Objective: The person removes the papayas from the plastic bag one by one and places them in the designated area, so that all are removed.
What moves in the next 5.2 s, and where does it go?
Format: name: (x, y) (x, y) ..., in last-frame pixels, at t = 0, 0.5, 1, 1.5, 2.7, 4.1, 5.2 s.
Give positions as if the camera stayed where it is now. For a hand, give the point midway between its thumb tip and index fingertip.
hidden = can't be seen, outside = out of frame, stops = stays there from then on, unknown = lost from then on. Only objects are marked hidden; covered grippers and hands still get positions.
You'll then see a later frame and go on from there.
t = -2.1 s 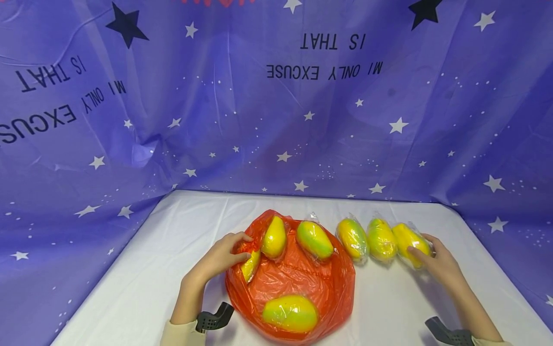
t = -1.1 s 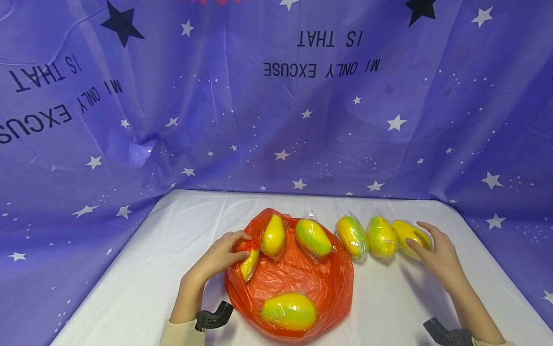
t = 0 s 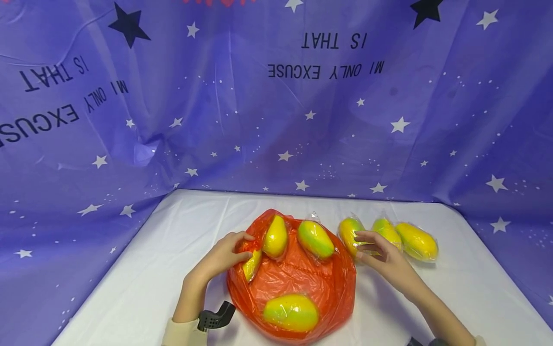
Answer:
plastic-wrapped yellow papaya with green streak: (291, 313) (291, 313) (291, 313) (291, 313) (291, 312) (304, 270) (347, 265)
right hand: (356, 244) (321, 260) (302, 275) (290, 292) (289, 310) (307, 262) (352, 257)

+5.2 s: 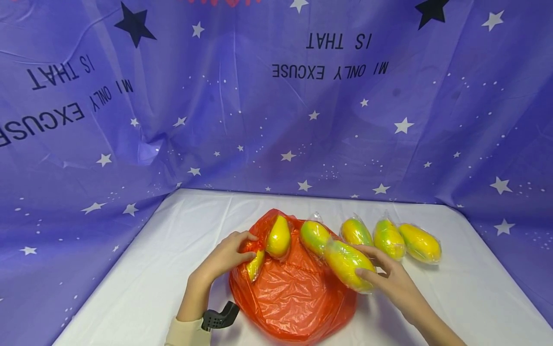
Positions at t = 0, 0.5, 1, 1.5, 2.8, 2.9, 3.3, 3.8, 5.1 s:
plastic-wrapped yellow papaya with green streak: (350, 265) (364, 269) (372, 273) (377, 277) (379, 289) stops
right hand: (355, 258) (371, 260) (378, 264) (384, 270) (384, 283) (384, 282) (383, 282) (382, 280) (378, 257)

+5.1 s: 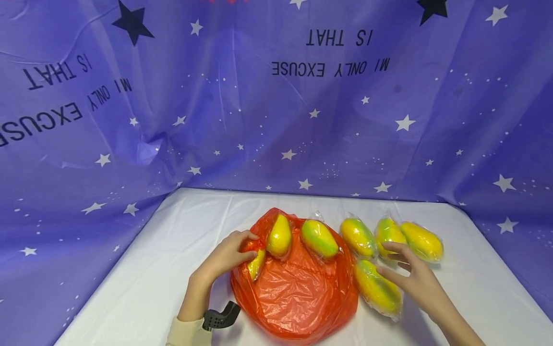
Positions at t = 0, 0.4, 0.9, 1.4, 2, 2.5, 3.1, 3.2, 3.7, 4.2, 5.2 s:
plastic-wrapped green-yellow papaya: (321, 239) (321, 239) (321, 239) (321, 239) (319, 239) (316, 241) (316, 242) (316, 242) (315, 242) (317, 242) (338, 243)
right hand: (380, 256) (364, 244) (334, 238) (324, 233) (318, 230) (314, 239) (314, 238) (314, 238) (314, 239) (319, 237) (342, 237)

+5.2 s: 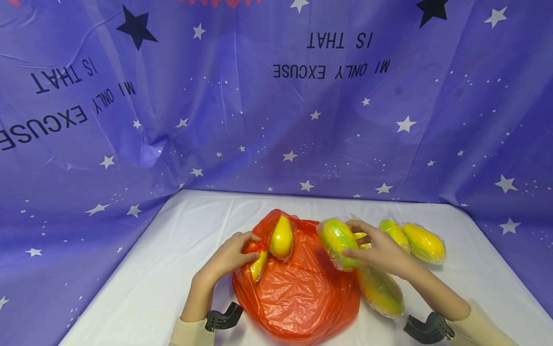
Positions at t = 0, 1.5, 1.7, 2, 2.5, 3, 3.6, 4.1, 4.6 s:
plastic-wrapped green-yellow papaya: (340, 244) (394, 261) (401, 266) (405, 272) (412, 277) (415, 284) stops
right hand: (343, 238) (398, 254) (406, 260) (411, 263) (422, 272) (425, 277) (425, 280) stops

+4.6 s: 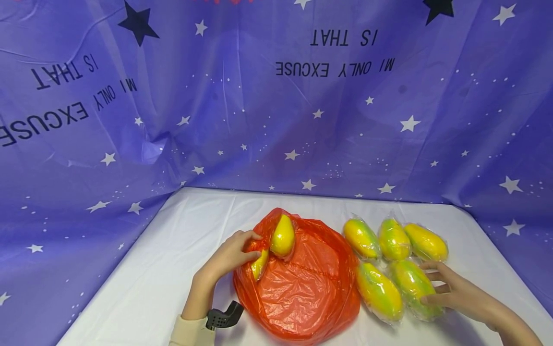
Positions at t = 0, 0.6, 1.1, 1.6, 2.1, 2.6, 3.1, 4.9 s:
right hand: (422, 282) (423, 280) (415, 271) (397, 249) (363, 232) (331, 223) (311, 225) (275, 230)

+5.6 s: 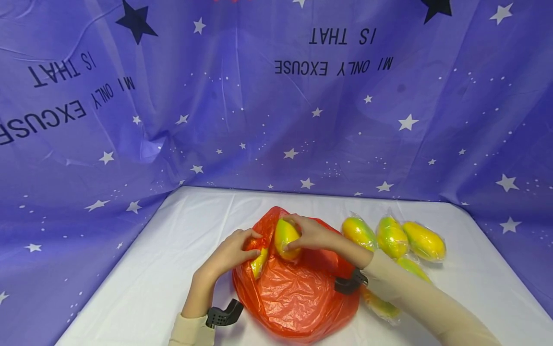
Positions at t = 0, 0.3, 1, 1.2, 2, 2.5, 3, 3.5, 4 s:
plastic-wrapped yellow papaya with green tip: (288, 239) (293, 240) (308, 238) (314, 237) (337, 233) (355, 234) (380, 239) (401, 247) (417, 252)
right hand: (281, 234) (287, 235) (306, 232) (313, 230) (339, 225) (358, 227) (383, 232) (408, 241) (421, 245)

